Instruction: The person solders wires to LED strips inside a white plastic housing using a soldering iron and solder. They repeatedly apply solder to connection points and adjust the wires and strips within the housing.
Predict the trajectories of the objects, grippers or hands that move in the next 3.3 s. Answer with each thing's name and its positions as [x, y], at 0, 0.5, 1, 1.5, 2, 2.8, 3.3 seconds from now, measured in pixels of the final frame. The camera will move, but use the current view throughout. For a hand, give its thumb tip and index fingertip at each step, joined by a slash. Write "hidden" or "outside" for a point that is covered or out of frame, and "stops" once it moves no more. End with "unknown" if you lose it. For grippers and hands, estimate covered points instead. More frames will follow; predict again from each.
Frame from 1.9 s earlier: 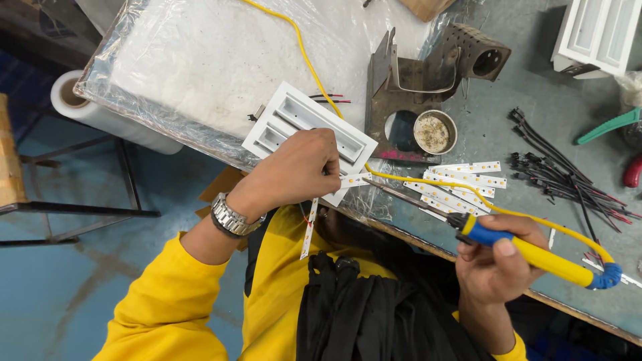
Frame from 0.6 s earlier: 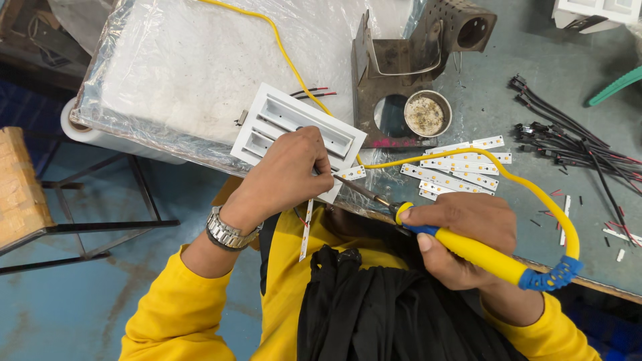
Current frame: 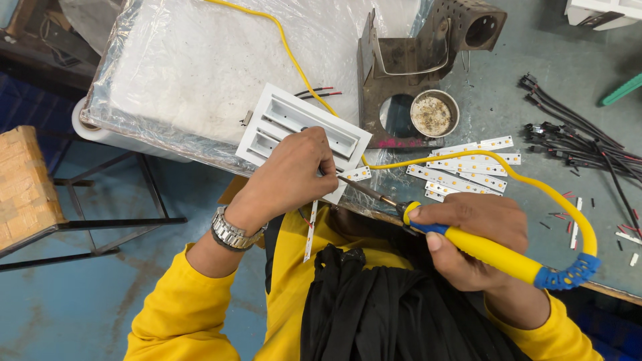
yellow and blue soldering iron: [463, 241] [461, 242] [468, 241] [462, 244] [548, 209] [546, 114] [509, 109]
white LED strip: [354, 174] [353, 175] [355, 174] [354, 176] [353, 175] [339, 172] [334, 182]
left hand: [330, 176]/[323, 176] [331, 178]/[324, 178] [331, 176]/[324, 176] [332, 179]/[323, 180] [331, 177]/[322, 178] [319, 174]/[311, 173] [311, 179]/[316, 170]
right hand: [430, 230]/[440, 234] [428, 233]/[423, 219] [434, 230]/[427, 216] [428, 235]/[420, 220] [530, 198]/[520, 183] [537, 108]/[543, 90] [501, 96]/[508, 76]

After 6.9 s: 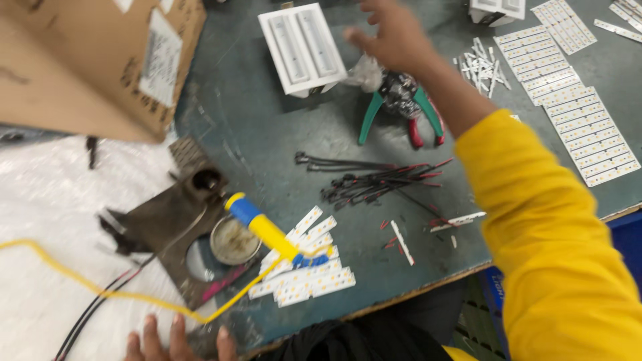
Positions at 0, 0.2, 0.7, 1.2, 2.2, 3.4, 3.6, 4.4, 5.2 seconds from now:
white plastic housing: [302, 48] [302, 48] [351, 37] [407, 359] outside [205, 359] outside [210, 352] [232, 323]
pair of black connector wires: [98, 301] [98, 301] [98, 301] [98, 301] [113, 285] [248, 317] [249, 332] outside outside
left hand: [220, 328]/[176, 318] [227, 322]/[186, 311] [237, 313]/[198, 299] outside outside outside/[235, 338] outside/[237, 341] outside/[248, 327] outside/[261, 327]
right hand: [320, 40]/outside [275, 67]/outside [332, 21]/outside outside/[404, 327] [133, 257]/[137, 256] [243, 294]/[249, 284] [243, 312]/[248, 303] outside outside

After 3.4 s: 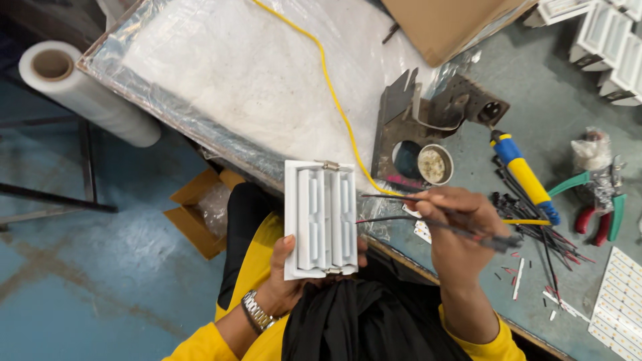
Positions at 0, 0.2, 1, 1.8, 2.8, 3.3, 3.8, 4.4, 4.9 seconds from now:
white plastic housing: [321, 220] [322, 222] [329, 219] stops
pair of black connector wires: [436, 215] [429, 224] [397, 235] [376, 231] [371, 230] [374, 231] [374, 230] [372, 230] [369, 228]
left hand: [285, 233]/[351, 227] [287, 236]/[354, 229] [308, 249]/[367, 228] [307, 252]/[347, 240] [307, 250]/[345, 236] [311, 250]/[354, 235] stops
right hand: [421, 202]/[436, 199] [409, 212]/[426, 209] [387, 217]/[408, 216] [365, 211]/[382, 215] [359, 210]/[378, 211] [359, 209]/[379, 211] [360, 209]/[380, 211] [357, 209]/[376, 212] [358, 207]/[375, 212]

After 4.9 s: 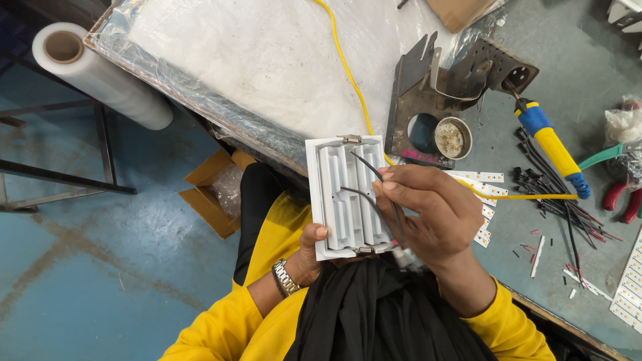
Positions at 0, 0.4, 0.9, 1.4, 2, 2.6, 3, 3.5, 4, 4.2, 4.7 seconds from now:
pair of black connector wires: [385, 203] [363, 206] [373, 160] [369, 151] [370, 150] [346, 148] [346, 150] [343, 159] [341, 169] [335, 190] [334, 191]
left hand: [325, 229]/[369, 213] [326, 231]/[388, 215] [327, 229]/[389, 203] [329, 221]/[386, 199] [328, 227]/[386, 211] [318, 226]/[375, 194] [317, 226]/[375, 192] [316, 223]/[375, 197] [315, 224]/[374, 200] [314, 222]/[373, 204] [315, 224]/[372, 197]
right hand: [374, 181]/[391, 186] [383, 171]/[376, 166] [398, 189]/[400, 178] [395, 176]/[388, 168] [398, 180]/[389, 167] [370, 172]/[376, 166] [370, 174]/[376, 169] [370, 177]/[374, 168] [370, 176]/[371, 166] [365, 193]/[367, 181] [361, 197]/[364, 186]

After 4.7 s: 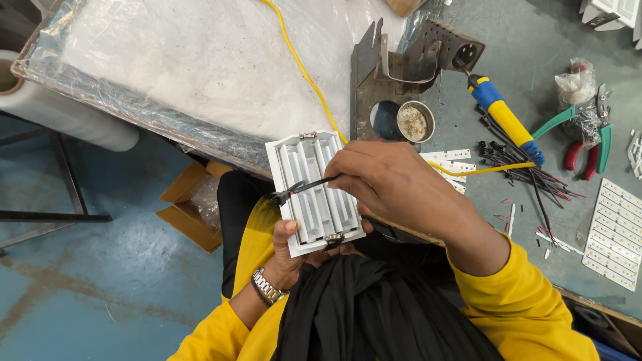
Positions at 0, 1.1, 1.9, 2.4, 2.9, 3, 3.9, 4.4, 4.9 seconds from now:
white plastic housing: [315, 194] [314, 190] [313, 185] [306, 175] [310, 163] [306, 161] [304, 144] stops
pair of black connector wires: [306, 186] [302, 181] [312, 164] [331, 183] [347, 177] [340, 166] [311, 94] [321, 96] [330, 103]
left hand: [292, 220]/[347, 187] [291, 215]/[346, 181] [291, 212]/[348, 183] [290, 208]/[337, 183] [304, 197]/[337, 184] [300, 189]/[331, 174] [306, 99]/[300, 81] [317, 102]/[308, 98] [315, 104]/[309, 89]
right hand: [333, 188]/[335, 176] [329, 184]/[328, 172] [335, 167]/[337, 157] [353, 183]/[336, 144] [373, 189]/[355, 177] [363, 173]/[348, 159] [313, 106]/[314, 104] [331, 107]/[330, 83] [347, 105]/[341, 98]

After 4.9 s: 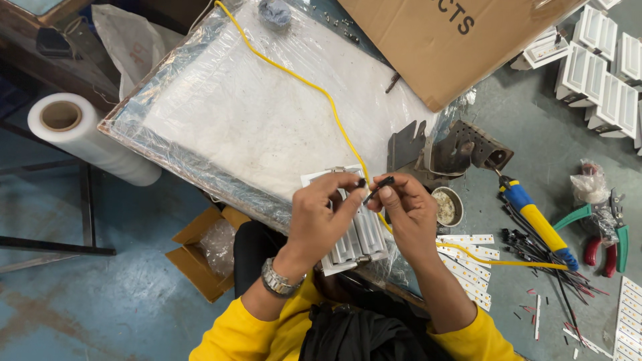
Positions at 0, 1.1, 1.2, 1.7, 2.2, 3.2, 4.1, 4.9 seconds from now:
white plastic housing: [348, 226] [343, 226] [344, 227] [371, 217] [382, 218] [380, 221] [318, 183] [342, 205]
pair of black connector wires: [371, 189] [347, 195] [348, 196] [370, 182] [367, 178] [329, 152] hidden [337, 195]
left hand: [362, 191]/[356, 177] [339, 245]/[307, 214] [341, 241]/[310, 212] [353, 239]/[320, 193] [368, 245]/[333, 184] [320, 227]/[359, 220] [352, 283]/[388, 300] [351, 249]/[330, 202]
right hand: [385, 190]/[378, 182] [331, 201]/[333, 191] [334, 202]/[335, 192] [367, 186]/[370, 170] [436, 192]/[443, 184] [383, 210]/[375, 188] [323, 172]/[338, 158] [346, 199]/[340, 189]

